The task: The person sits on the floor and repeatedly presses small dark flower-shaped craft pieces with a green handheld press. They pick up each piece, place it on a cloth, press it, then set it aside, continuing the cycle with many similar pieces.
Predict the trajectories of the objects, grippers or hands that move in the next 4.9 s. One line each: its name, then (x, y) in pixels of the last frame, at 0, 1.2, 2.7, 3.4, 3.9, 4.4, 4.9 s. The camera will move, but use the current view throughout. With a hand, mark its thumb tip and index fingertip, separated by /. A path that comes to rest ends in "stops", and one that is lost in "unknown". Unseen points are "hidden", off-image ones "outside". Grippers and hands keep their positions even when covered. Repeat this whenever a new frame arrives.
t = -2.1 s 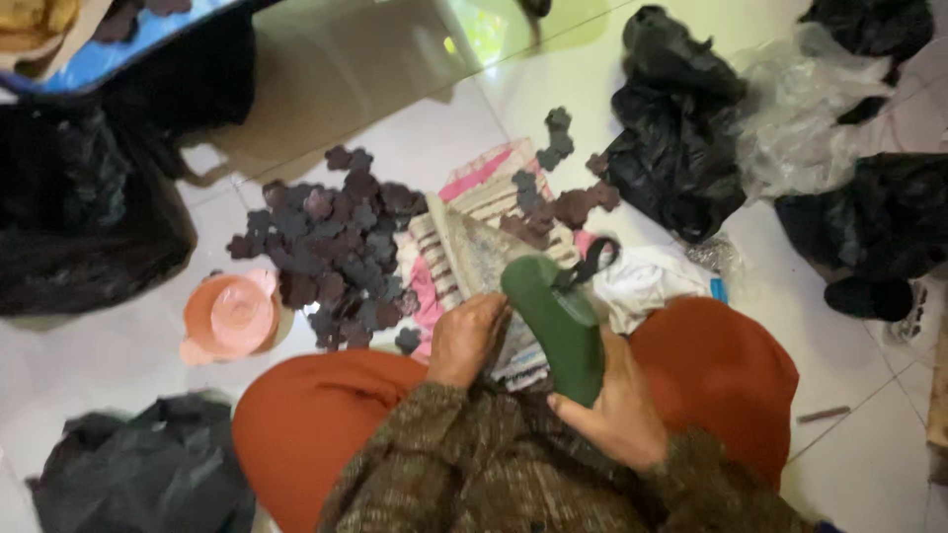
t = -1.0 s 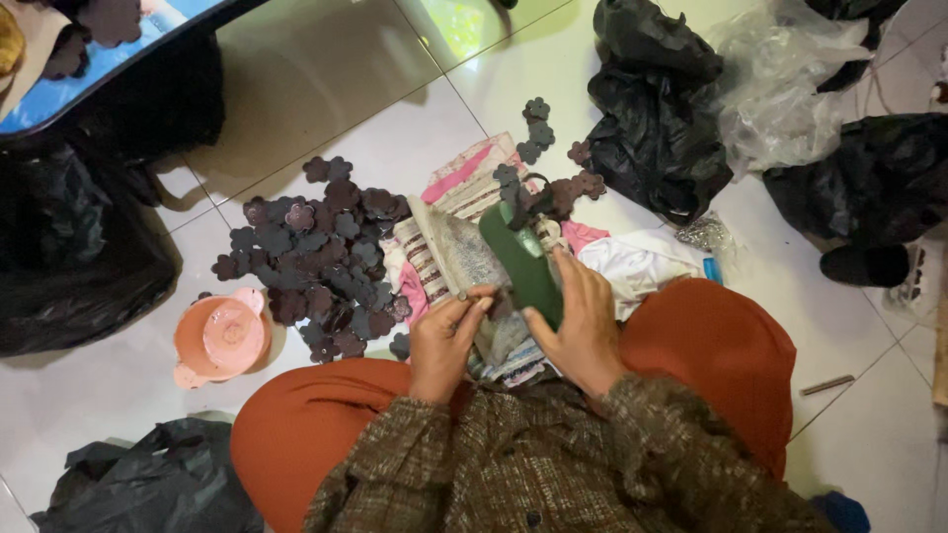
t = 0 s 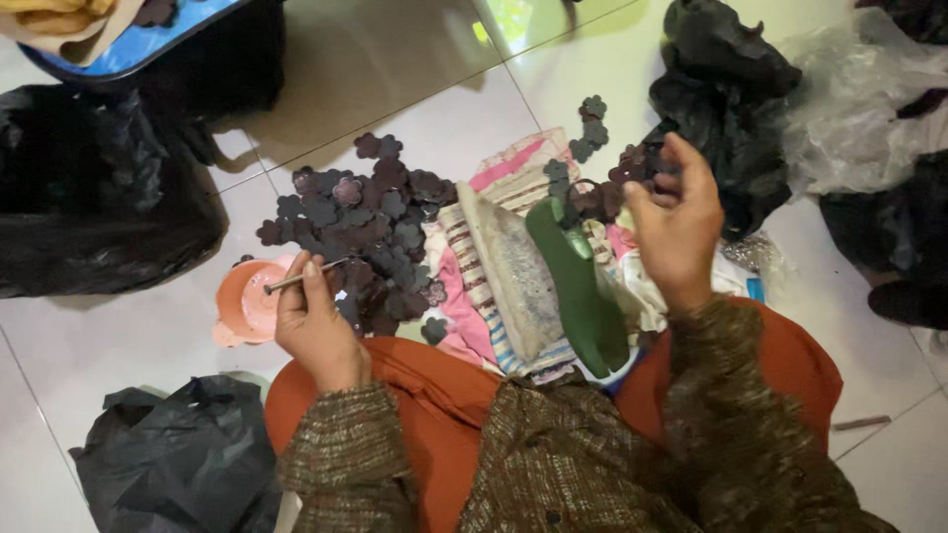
thin metal nail punch: (305, 275) (373, 255) (499, 293) (520, 299) hidden hidden hidden
dark flower-shaped piece: hidden (516, 300) (544, 296) stops
left hand: (309, 267)/(307, 252) (378, 249)/(379, 238) (507, 300)/(509, 290) (517, 304)/(522, 298) (513, 309)/(516, 302) (517, 306)/(518, 299) (523, 305)/(523, 298)
right hand: (628, 189)/(657, 147) (530, 293)/(523, 281) (577, 304)/(592, 279) (566, 355)/(610, 272) (578, 400)/(618, 311) (575, 404)/(612, 309) (572, 408)/(603, 339)

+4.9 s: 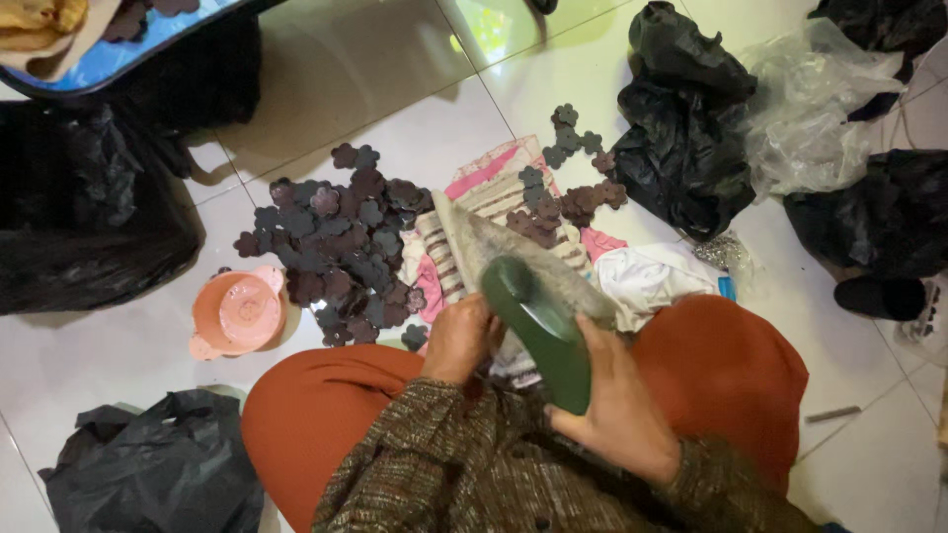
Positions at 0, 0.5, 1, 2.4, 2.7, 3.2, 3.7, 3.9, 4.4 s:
thin metal nail punch: hidden (514, 300) (498, 299) (236, 301) (250, 288) (277, 281) (285, 276) (325, 266) (472, 284)
dark flower-shaped piece: (515, 301) (515, 301) (515, 301) (582, 235) (563, 177) (533, 89) stops
dark flower-shaped piece: hidden hidden hidden hidden hidden hidden (481, 296) (507, 290) (503, 313)
left hand: (503, 312)/(504, 305) (507, 310)/(508, 303) (502, 306)/(502, 292) (244, 293)/(240, 276) (253, 282)/(249, 268) (283, 272)/(280, 262) (295, 266)/(291, 255) (345, 262)/(343, 249) (483, 289)/(485, 277)
right hand: (554, 412)/(582, 343) (624, 434)/(672, 332) (542, 346)/(587, 266) (594, 243)/(607, 211) (477, 281)/(474, 258) (420, 312)/(415, 297) (496, 304)/(497, 291) (523, 303)/(520, 290) (552, 314)/(554, 292)

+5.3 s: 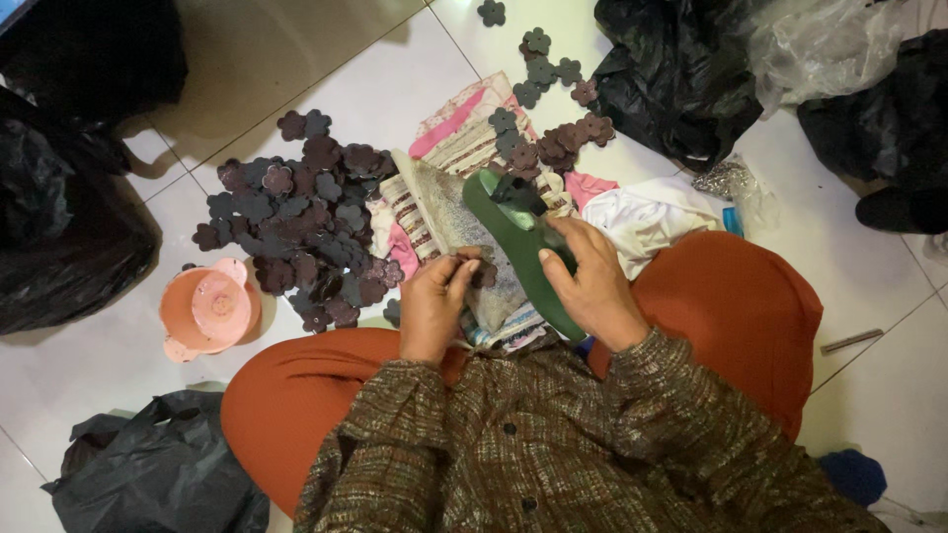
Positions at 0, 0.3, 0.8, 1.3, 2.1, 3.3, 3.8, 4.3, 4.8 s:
thin metal nail punch: (467, 259) (492, 267) (498, 263) (499, 261) (501, 260) (489, 257) (484, 271) (353, 247) (265, 266)
dark flower-shaped piece: (483, 274) hidden hidden hidden hidden hidden (509, 270) (518, 274) (532, 199)
left hand: (473, 265)/(475, 257) (490, 278)/(496, 265) (488, 277)/(495, 261) (485, 277)/(488, 270) (498, 265)/(500, 258) (493, 260)/(493, 251) (495, 277)/(498, 263) (374, 244)/(372, 235) (266, 260)/(262, 245)
right hand: (547, 255)/(555, 218) (519, 301)/(559, 218) (584, 348)/(613, 270) (547, 351)/(587, 271) (588, 362)/(621, 286) (537, 280)/(573, 203) (518, 273)/(523, 235) (532, 272)/(533, 238) (585, 130)/(616, 74)

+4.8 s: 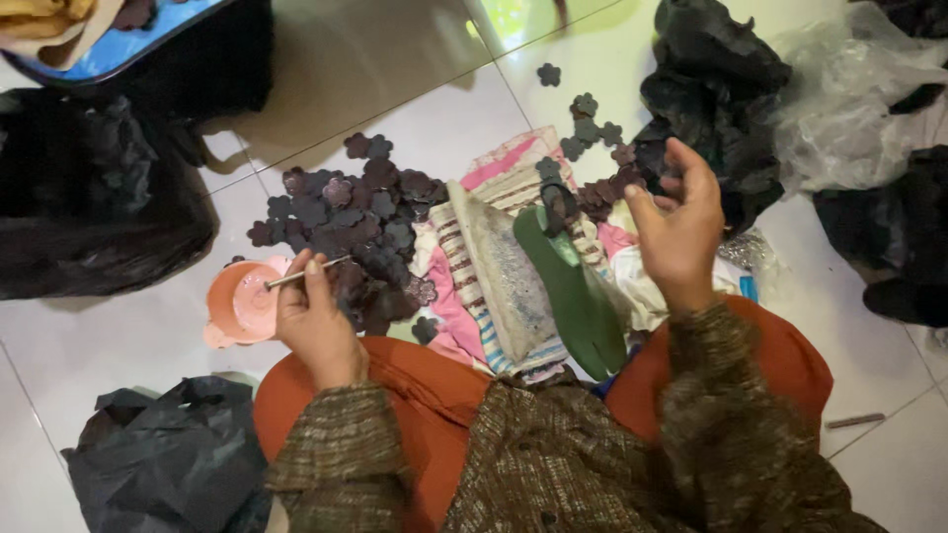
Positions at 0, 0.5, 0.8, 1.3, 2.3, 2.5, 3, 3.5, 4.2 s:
thin metal nail punch: (307, 272) (326, 267) (337, 263) (384, 254) (496, 288) (497, 289) (498, 292) (520, 303) (527, 303)
dark flower-shaped piece: (564, 246) (591, 168) stops
left hand: (310, 266)/(307, 252) (330, 261)/(329, 249) (343, 256)/(342, 247) (399, 254)/(400, 242) (504, 298)/(507, 295) (504, 300)/(506, 294) (506, 302)/(509, 293) (519, 309)/(525, 301) (523, 312)/(524, 306)
right hand: (625, 191)/(660, 146) (435, 302)/(438, 281) (436, 303)/(436, 288) (538, 297)/(531, 293) (575, 305)/(587, 265) (573, 304)/(586, 266) (574, 307)/(587, 268) (542, 344)/(592, 264) (587, 422)/(603, 374)

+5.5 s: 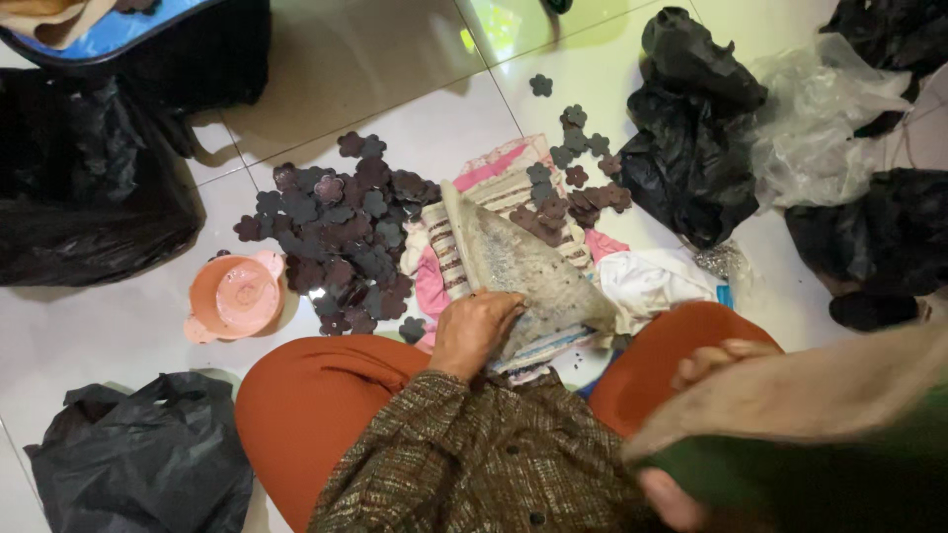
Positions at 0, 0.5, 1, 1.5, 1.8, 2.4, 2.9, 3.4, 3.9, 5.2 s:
thin metal nail punch: (523, 303) (521, 303) (514, 300) (503, 310) (502, 311) (291, 273) (275, 270) (294, 271) (320, 261) (474, 294)
dark flower-shaped piece: hidden hidden hidden (530, 307) (525, 309) (559, 287) (575, 179) stops
dark flower-shaped piece: hidden hidden hidden hidden hidden hidden hidden (430, 298) (514, 294) (497, 310)
left hand: (520, 309)/(518, 304) (518, 308)/(517, 302) (516, 305)/(518, 299) (516, 316)/(519, 301) (515, 317)/(516, 306) (304, 267)/(305, 252) (282, 262)/(285, 247) (300, 261)/(308, 249) (334, 254)/(333, 242) (486, 301)/(485, 298)
right hand: (606, 434)/(652, 342) (612, 448)/(630, 387) (546, 332)/(588, 265) (546, 301)/(557, 278) (532, 314)/(535, 293) (581, 284)/(581, 257) (444, 285)/(439, 269) (421, 308)/(425, 286) (517, 294)/(510, 285) (557, 308)/(573, 270)

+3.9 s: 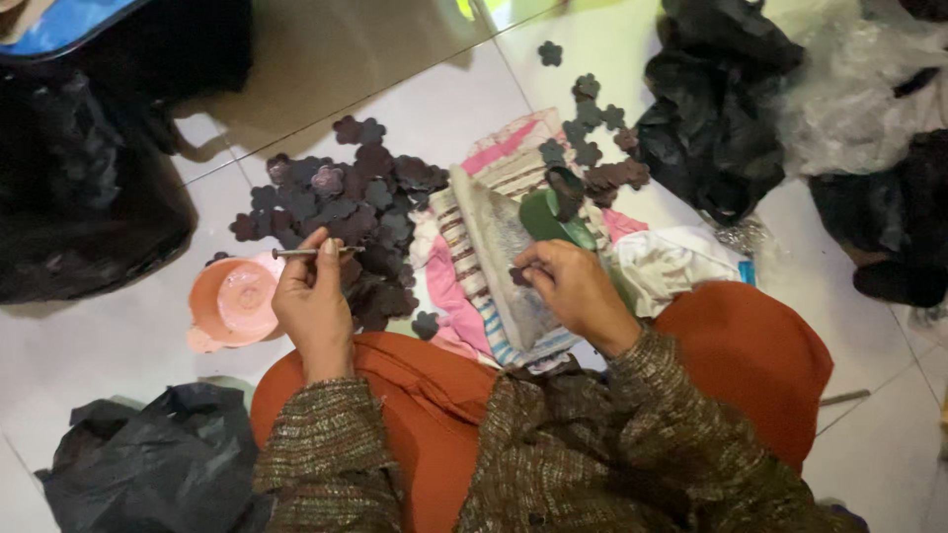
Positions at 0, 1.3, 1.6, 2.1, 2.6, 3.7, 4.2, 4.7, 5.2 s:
thin metal nail punch: (315, 252) (479, 277) (478, 277) (505, 289) (514, 289) (532, 276) stops
dark flower-shaped piece: (521, 275) (546, 292) stops
left hand: (330, 244)/(327, 230) (492, 283)/(491, 280) (492, 285)/(492, 277) (509, 296)/(513, 285) (510, 296)/(514, 291) (527, 288)/(534, 271) (532, 287)/(537, 273) (529, 290)/(531, 281) (529, 289)/(530, 277)
right hand: (524, 276)/(517, 266) (567, 289)/(582, 247) (566, 289)/(582, 246) (547, 304)/(582, 246) (592, 343)/(623, 285) (616, 421)/(617, 373) (617, 384)/(649, 323) (597, 387)/(632, 309) (566, 333)/(607, 259)

